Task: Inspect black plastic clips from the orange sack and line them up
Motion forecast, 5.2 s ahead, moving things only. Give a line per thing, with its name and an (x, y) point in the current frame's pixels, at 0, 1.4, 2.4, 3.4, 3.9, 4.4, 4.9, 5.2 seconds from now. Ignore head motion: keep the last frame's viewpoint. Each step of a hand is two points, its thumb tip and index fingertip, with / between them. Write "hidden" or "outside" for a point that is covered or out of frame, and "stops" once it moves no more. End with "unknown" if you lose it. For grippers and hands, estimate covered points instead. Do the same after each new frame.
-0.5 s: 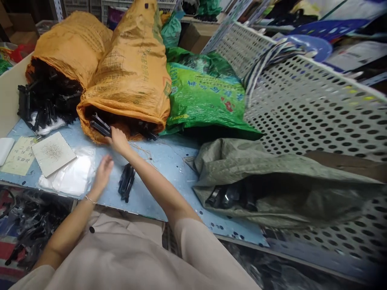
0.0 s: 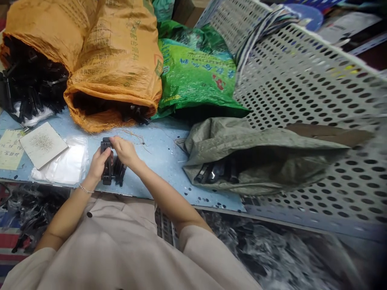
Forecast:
black plastic clip: (107, 160) hidden (126, 171) (126, 171) (126, 171) (126, 171) (121, 164) (133, 167)
black plastic clip: hidden (116, 160) (116, 175) stops
black plastic clip: hidden hidden (133, 129) (92, 150) (105, 169) stops
black plastic clip: hidden hidden hidden hidden (102, 127) (109, 162) (85, 164) (103, 163)
left hand: (110, 148)/(110, 152) (114, 152)/(112, 142) (106, 153)/(106, 150) (90, 149)/(82, 143) (100, 158)/(96, 148) (105, 150)/(116, 152) (92, 161)/(90, 158) (109, 163)/(107, 157)
right hand: (112, 140)/(112, 149) (122, 144)/(123, 150) (142, 133)/(143, 142) (102, 165)/(104, 166) (110, 132)/(109, 129) (114, 142)/(114, 147) (116, 169)/(114, 168) (132, 167)/(129, 156)

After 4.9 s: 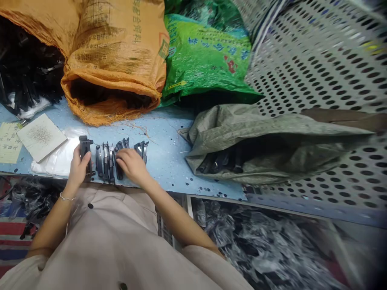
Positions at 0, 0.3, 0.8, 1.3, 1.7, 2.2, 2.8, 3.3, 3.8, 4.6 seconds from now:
black plastic clip: (122, 155) (133, 157) (121, 163) stops
black plastic clip: (100, 161) (100, 161) (100, 161) (100, 161) (100, 161) (100, 161) (100, 161) (107, 164) (90, 148) (79, 167)
black plastic clip: (85, 156) (103, 154) (111, 151) (77, 146) (76, 147) (90, 146) (72, 159) hidden hidden hidden
left hand: (92, 153)/(90, 150) (110, 155)/(108, 149) (92, 159)/(88, 154) (75, 156)/(72, 156) (75, 157)/(71, 158) (65, 159)/(70, 149) (78, 187)/(84, 168) (45, 195)/(43, 192) (73, 157)/(72, 159) (61, 162)/(62, 149)
right hand: (117, 160)/(115, 159) (133, 158)/(130, 147) (121, 162)/(119, 153) (84, 150)/(81, 154) (84, 150)/(81, 153) (94, 155)/(89, 157) (78, 181)/(73, 176) (112, 151)/(104, 151) (92, 157)/(90, 158) (85, 172)/(83, 175)

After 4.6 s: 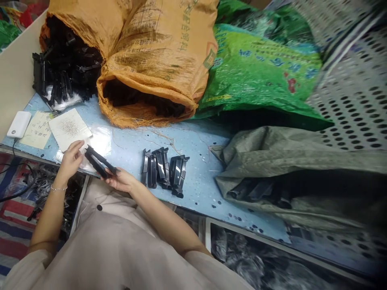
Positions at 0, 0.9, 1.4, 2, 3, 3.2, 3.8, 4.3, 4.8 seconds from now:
black plastic clip: (163, 167) (163, 167) (163, 167) (163, 167) (163, 167) (163, 167) (163, 167) (136, 158) (134, 158)
black plastic clip: (149, 168) (149, 168) (150, 170) (117, 148) (110, 144) (118, 152) (97, 163) hidden hidden
small clear plastic bag: (92, 151) (102, 152) hidden hidden hidden hidden hidden hidden hidden
small clear plastic bag: hidden hidden hidden (95, 151) (96, 153) (98, 153) (93, 159) hidden hidden
left hand: (84, 154)/(87, 142) (104, 186)/(113, 175) (64, 174)/(64, 173) (93, 151)/(91, 153) (88, 154)/(93, 152) (89, 153)/(95, 145) (95, 188)/(102, 176) (93, 165)/(91, 163) (99, 156)/(96, 159)
right hand: (104, 169)/(102, 171) (105, 173)/(102, 172) (152, 175)/(157, 173) (114, 159)/(111, 156) (109, 154)/(109, 153) (113, 163)/(112, 162) (117, 171)/(112, 167) (135, 169)/(124, 164) (130, 163)/(130, 158)

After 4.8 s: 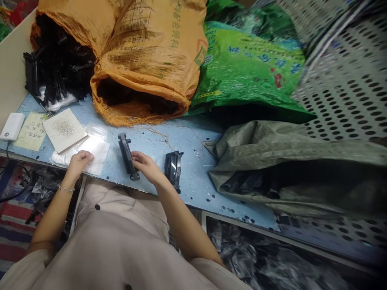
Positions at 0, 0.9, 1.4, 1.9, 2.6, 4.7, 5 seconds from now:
black plastic clip: (174, 169) (174, 169) (174, 169) (174, 169) (120, 151) hidden hidden
black plastic clip: (128, 156) (99, 160) hidden hidden hidden hidden hidden
small clear plastic bag: (96, 154) (105, 159) hidden hidden hidden hidden hidden
left hand: (94, 156)/(92, 159) (109, 185)/(122, 172) (48, 188)/(45, 189) unknown
right hand: (126, 161)/(126, 157) (108, 170)/(107, 160) (145, 165)/(144, 161) (190, 168)/(178, 155) (117, 158)/(111, 160) (126, 119)/(126, 119) (131, 88)/(131, 93)

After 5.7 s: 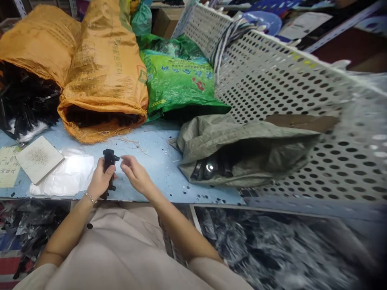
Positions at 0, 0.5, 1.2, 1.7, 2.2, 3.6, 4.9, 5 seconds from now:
black plastic clip: (109, 169) (100, 168) (154, 179) stops
black plastic clip: hidden hidden (130, 122) (112, 159) (99, 163) (125, 171) stops
left hand: (114, 165)/(112, 162) (98, 153)/(101, 158) (111, 164)/(110, 158) (116, 160)/(109, 150) (100, 156)/(101, 158) unknown
right hand: (117, 168)/(117, 164) (108, 178)/(111, 185) (129, 127)/(130, 127) (118, 152)/(119, 153) (109, 165)/(113, 170) (109, 164)/(112, 167) (100, 177)/(105, 179) (102, 170)/(107, 175)

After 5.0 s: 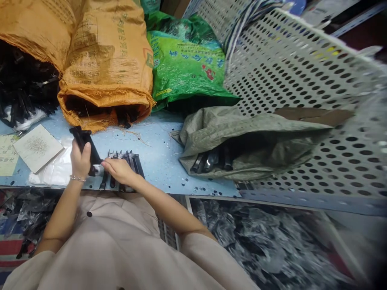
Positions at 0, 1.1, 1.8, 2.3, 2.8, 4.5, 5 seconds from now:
black plastic clip: (113, 157) (113, 157) (131, 168) stops
black plastic clip: (86, 147) (119, 174) stops
black plastic clip: hidden (104, 160) (105, 166) (120, 154) (99, 156) (18, 219) hidden
small clear plastic bag: hidden hidden hidden (93, 160) (81, 164) (31, 218) hidden
left hand: (86, 142)/(84, 139) (107, 148)/(107, 147) (105, 154)/(103, 150) (99, 163)/(97, 164) (81, 164)/(78, 166) (20, 218)/(21, 208) (63, 217)/(59, 219)
right hand: (102, 160)/(107, 165) (110, 144)/(113, 150) (128, 167)/(126, 158) (123, 167)/(118, 158) (101, 159)/(100, 161) (93, 180)/(89, 171) (91, 165)/(90, 161)

